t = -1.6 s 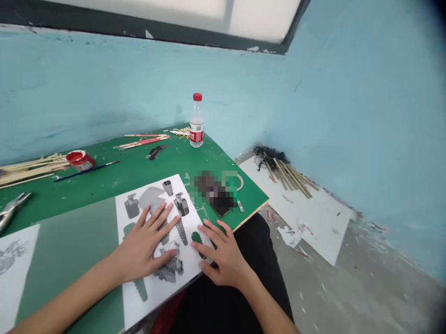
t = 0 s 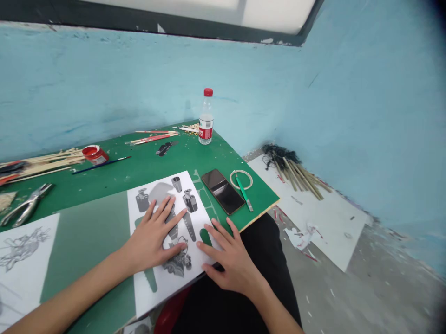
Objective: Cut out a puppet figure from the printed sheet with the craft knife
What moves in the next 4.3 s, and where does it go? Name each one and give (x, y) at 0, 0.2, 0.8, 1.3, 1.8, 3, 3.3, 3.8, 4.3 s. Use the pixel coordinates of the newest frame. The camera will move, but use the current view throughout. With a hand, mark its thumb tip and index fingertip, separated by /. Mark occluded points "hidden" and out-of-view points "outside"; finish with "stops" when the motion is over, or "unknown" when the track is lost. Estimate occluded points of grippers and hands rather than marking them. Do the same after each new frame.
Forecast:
right hand: (205, 262)/(197, 244) (205, 262)/(197, 245) (206, 262)/(197, 245) (205, 262)/(197, 245) (205, 262)/(197, 245) (205, 262)/(197, 245) (205, 262)/(197, 245) (205, 262)/(197, 245) (245, 215)/(239, 209)

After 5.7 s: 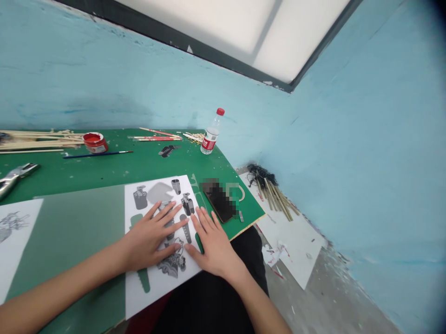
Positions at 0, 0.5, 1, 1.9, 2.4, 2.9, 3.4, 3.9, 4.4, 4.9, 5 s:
printed puppet figure sheet: (160, 238) (159, 237) (152, 222) (154, 221) (153, 221) (156, 223) stops
translucent plastic sheet: (82, 234) (83, 231) (76, 226) (80, 223) (79, 227) (81, 229) stops
left hand: (177, 244)/(190, 219) (175, 239)/(187, 215) (170, 224)/(178, 202) (172, 231)/(182, 207) (176, 233)/(171, 199) (178, 233)/(172, 200) (177, 229)/(169, 198) (176, 229)/(174, 201) unknown
right hand: (185, 246)/(190, 215) (182, 239)/(187, 211) (183, 214)/(178, 199) (207, 263)/(200, 244) (191, 231)/(188, 211) (193, 237)/(189, 212) (193, 236)/(188, 218) (190, 240)/(193, 210) (189, 240)/(190, 214) stops

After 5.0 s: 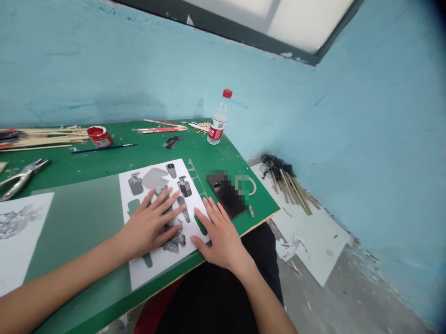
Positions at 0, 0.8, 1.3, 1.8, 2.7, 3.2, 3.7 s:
left hand: (179, 226)/(187, 206) (178, 236)/(194, 216) stops
right hand: (193, 237)/(194, 209) (207, 238)/(201, 217) (216, 266)/(205, 256) (228, 232)/(232, 217) (213, 238)/(215, 217) (205, 259)/(207, 234) (217, 242)/(211, 223)

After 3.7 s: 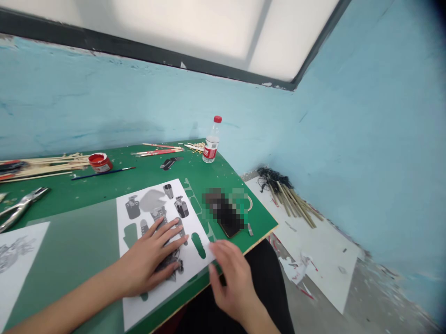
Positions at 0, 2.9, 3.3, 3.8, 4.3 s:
printed puppet figure sheet: (155, 245) (159, 234) (161, 237) (160, 234) (159, 238)
green craft knife: (247, 223) (247, 223) (247, 223) (245, 212) (247, 212)
translucent plastic sheet: (82, 249) (83, 235) (84, 241) (93, 244) (89, 245)
right hand: (215, 265)/(208, 244) outside/(196, 321) (257, 205)/(256, 203) (251, 221)/(250, 214) (251, 220)/(249, 210)

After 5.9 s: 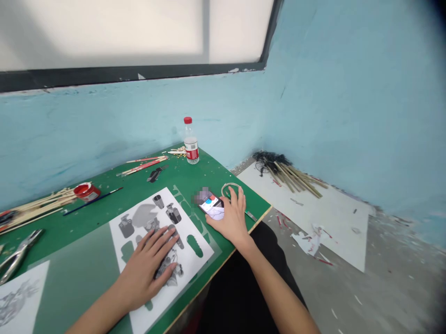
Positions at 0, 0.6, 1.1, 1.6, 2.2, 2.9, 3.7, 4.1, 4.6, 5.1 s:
green craft knife: (249, 214) (240, 207) (219, 218) (192, 232) (189, 232) (209, 235) (193, 220) (202, 232) (199, 231) (197, 233)
translucent plastic sheet: (82, 275) (78, 275) (87, 269) (89, 273) (84, 272) (81, 258) (90, 255) (92, 251) (92, 254) (100, 248)
right hand: (209, 215)/(219, 199) (246, 212)/(245, 205) (217, 237)/(201, 241) (185, 251)/(180, 238) (188, 250)/(179, 244) (200, 231)/(195, 237) (180, 215)/(184, 225) (186, 218)/(193, 231) (181, 219)/(188, 231) (178, 221)/(184, 232)

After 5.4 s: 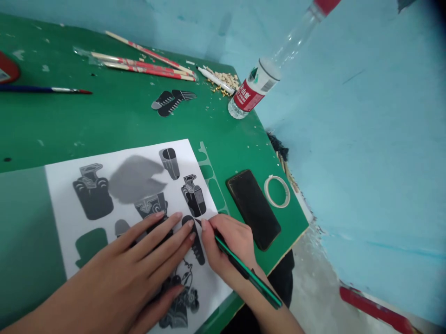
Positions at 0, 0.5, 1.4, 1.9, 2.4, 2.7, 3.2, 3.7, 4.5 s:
green craft knife: (240, 265) (241, 265) (240, 265) (239, 265) (237, 268) (236, 269) (236, 270) (235, 278) (233, 280)
left hand: (186, 288)/(201, 237) (185, 291)/(202, 237) (185, 285)/(200, 235) (185, 282)/(198, 232) stops
right hand: (205, 221)/(208, 241) (205, 220)/(207, 241) (204, 221)/(207, 240) (203, 220)/(208, 242) (203, 221)/(210, 246) (204, 222)/(209, 245) (205, 222)/(209, 246) (205, 223)/(209, 248) (206, 226)/(208, 252)

